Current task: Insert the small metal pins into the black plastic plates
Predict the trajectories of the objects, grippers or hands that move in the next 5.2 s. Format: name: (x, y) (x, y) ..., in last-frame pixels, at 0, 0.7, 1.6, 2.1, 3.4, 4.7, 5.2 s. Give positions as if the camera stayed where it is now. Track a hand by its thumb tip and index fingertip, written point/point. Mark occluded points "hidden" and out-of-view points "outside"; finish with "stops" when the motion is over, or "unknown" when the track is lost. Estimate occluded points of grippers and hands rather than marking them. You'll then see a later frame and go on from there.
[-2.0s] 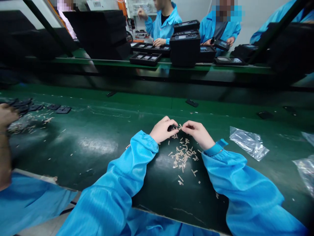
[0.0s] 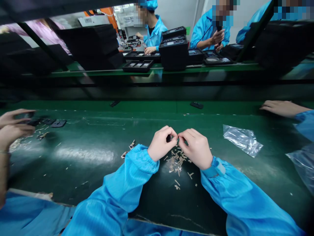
small metal pin: (178, 136) (177, 137) (179, 139) (184, 137) (181, 145) stops
left hand: (175, 138)/(175, 141) (175, 138)/(177, 141) (178, 140)/(178, 140) (171, 130)/(172, 131) stops
right hand: (181, 136)/(179, 140) (180, 137)/(178, 139) (185, 139)/(182, 141) (186, 136)/(188, 139) (185, 146)/(184, 148) stops

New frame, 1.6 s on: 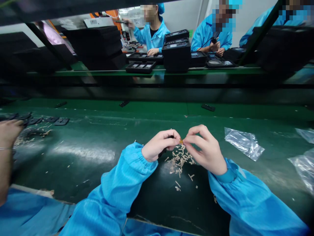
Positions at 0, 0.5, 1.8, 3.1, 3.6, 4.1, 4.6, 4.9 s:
small metal pin: (181, 140) (186, 138) (182, 146) stops
left hand: (180, 141)/(179, 141) (173, 131)/(174, 132) (175, 135)/(174, 135) (174, 134)/(173, 135) (174, 133)/(173, 134) (176, 135)/(175, 135) stops
right hand: (187, 141)/(184, 143) (188, 138)/(190, 141) (186, 147)/(186, 150) stops

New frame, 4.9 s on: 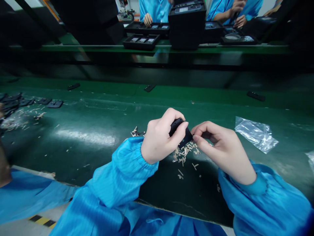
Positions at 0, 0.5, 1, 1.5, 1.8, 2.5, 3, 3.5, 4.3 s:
black plastic plate: (182, 133) (179, 134) (177, 136) (176, 140) (176, 140) (174, 143) (183, 129) (185, 133) (179, 127)
small metal pin: (192, 136) (192, 137) (194, 139) (194, 143) (194, 147) hidden hidden hidden hidden
left hand: (186, 123)/(185, 123) (186, 123)/(186, 123) (185, 123)/(185, 124) (187, 128)/(187, 129) (187, 136)/(186, 133) (182, 136)/(182, 130) (203, 139)/(190, 118) (206, 136)/(189, 128) (198, 131)/(180, 122)
right hand: (195, 137)/(196, 140) (195, 138)/(197, 142) (197, 142)/(198, 144) (197, 144)/(199, 148) (198, 148)/(199, 152) (191, 151)/(197, 155) (202, 137)/(207, 145) (205, 137)/(206, 144) (202, 131)/(198, 144)

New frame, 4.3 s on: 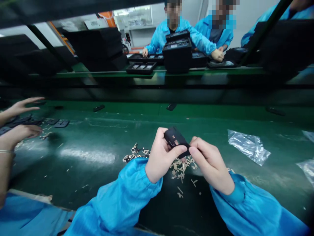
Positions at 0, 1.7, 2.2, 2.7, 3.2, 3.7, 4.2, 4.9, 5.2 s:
black plastic plate: (177, 142) hidden hidden (191, 107) stops
bunch of black plastic plates: (57, 123) (65, 123) (71, 121) (109, 150) (109, 176) (139, 185) (148, 192) stops
small metal pin: hidden hidden hidden hidden hidden (158, 153) (172, 154) (173, 152) (170, 150)
left hand: (189, 146)/(174, 138) (76, 122)/(68, 119) (83, 123)/(78, 120) (121, 163)/(116, 152) (127, 179)/(117, 168) (162, 183)/(152, 164) (171, 154)/(169, 155) (174, 156)/(173, 152) (173, 153)/(170, 154)

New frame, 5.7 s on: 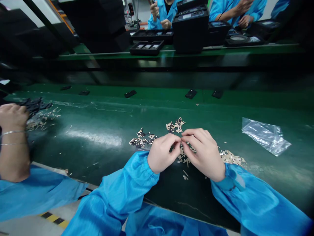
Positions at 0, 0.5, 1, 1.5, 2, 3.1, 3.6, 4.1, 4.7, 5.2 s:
black plastic plate: hidden hidden hidden hidden hidden (158, 173) (158, 173) (158, 173) (158, 173) (184, 145)
small metal pin: (181, 140) (181, 140) (183, 142) (182, 142) (191, 136) (193, 134) (204, 132) (218, 130) (203, 135) (205, 136)
left hand: (178, 143)/(180, 146) (179, 143)/(180, 146) (177, 142)/(179, 145) (179, 144)/(182, 147) (171, 137)/(174, 140) (156, 122)/(155, 116) (130, 104)/(126, 99) (171, 148)/(175, 149) (155, 181)/(159, 164) (187, 144)/(188, 135)
right hand: (184, 142)/(180, 142) (184, 142)/(180, 143) (186, 141)/(185, 145) (186, 143)/(182, 145) (195, 137)/(191, 140) (193, 134)/(196, 139) unknown

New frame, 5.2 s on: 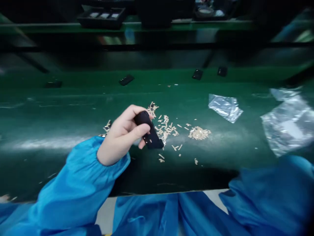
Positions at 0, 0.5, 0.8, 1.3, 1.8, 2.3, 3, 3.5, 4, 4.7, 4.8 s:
black plastic plate: (149, 130) (162, 126) (159, 127) (160, 127) (161, 128) (161, 129) (161, 131) (158, 135) (158, 134) (155, 139) (155, 139)
small metal pin: (168, 116) (170, 116) (171, 116) (169, 116) (171, 117) (171, 117) (171, 118) (169, 118) (169, 124) (164, 137) (164, 137)
left hand: (150, 128)/(152, 118) (161, 125)/(160, 120) (159, 125)/(158, 125) (160, 127)/(161, 129) (160, 128)/(161, 131) (161, 129)/(161, 131) (162, 130)/(162, 134) (161, 129)/(161, 128) (160, 128)/(158, 130) (158, 137)/(156, 135) (158, 136)/(156, 136)

